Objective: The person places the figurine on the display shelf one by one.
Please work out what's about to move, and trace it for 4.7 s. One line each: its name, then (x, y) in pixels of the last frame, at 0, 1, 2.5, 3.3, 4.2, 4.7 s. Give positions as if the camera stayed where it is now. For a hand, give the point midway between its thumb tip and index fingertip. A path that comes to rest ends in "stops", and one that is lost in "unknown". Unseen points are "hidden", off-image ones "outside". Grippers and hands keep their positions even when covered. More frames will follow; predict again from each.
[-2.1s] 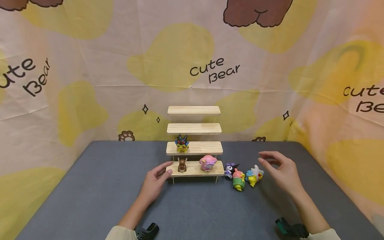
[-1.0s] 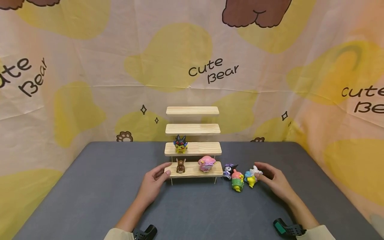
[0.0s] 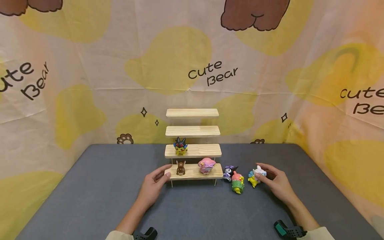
yellow figurine with white hood: (257, 176) (257, 175) (246, 157) (213, 137) (208, 141) (205, 143)
right hand: (254, 169) (251, 171) (239, 155) (207, 135) (202, 140) (199, 142)

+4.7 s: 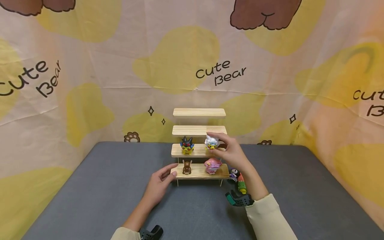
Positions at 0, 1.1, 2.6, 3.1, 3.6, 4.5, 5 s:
pink-hooded figurine with green body: (242, 184) (242, 184) (242, 184) (242, 184) (244, 183) (246, 180) (250, 176)
right hand: (206, 142) (206, 141) (230, 146) (240, 163) (239, 175) (239, 179) (244, 175)

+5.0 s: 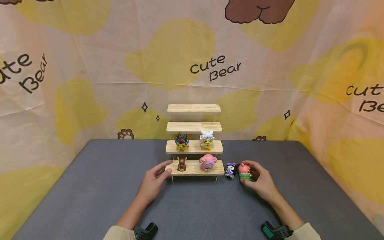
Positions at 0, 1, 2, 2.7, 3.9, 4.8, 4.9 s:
pink-hooded figurine with green body: (245, 172) (246, 173) (247, 175) (250, 176) (250, 174) (251, 159) (250, 156)
right hand: (239, 171) (239, 173) (236, 171) (240, 173) (243, 170) (247, 156) (245, 153)

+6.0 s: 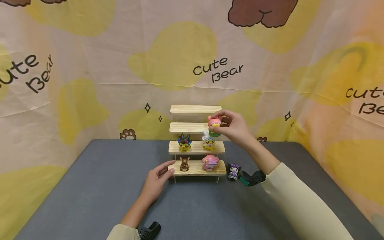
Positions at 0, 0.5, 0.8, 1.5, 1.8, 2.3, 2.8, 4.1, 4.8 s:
pink-hooded figurine with green body: (215, 126) (192, 117) (186, 116) (183, 120) stops
right hand: (208, 124) (185, 116) (180, 116) (177, 118) (176, 119) (176, 120) (177, 117) (220, 142) (233, 153)

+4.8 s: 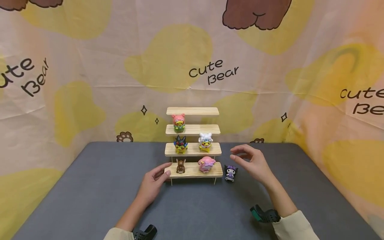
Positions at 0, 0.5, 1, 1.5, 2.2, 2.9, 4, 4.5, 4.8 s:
purple and black Kuromi figurine: (230, 173) (230, 173) (230, 173) (230, 173) (231, 169) (230, 166) (231, 144) (226, 126) (220, 122)
right hand: (229, 155) (227, 162) (226, 166) (224, 168) (227, 165) (226, 163) (227, 142) (222, 124) (215, 120)

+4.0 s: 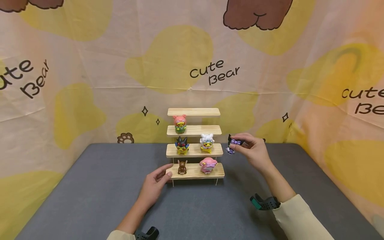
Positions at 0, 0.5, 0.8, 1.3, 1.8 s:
purple and black Kuromi figurine: (233, 145) (228, 126) (221, 123) (210, 121) (207, 122)
right hand: (229, 143) (224, 125) (216, 121) (204, 119) (202, 120)

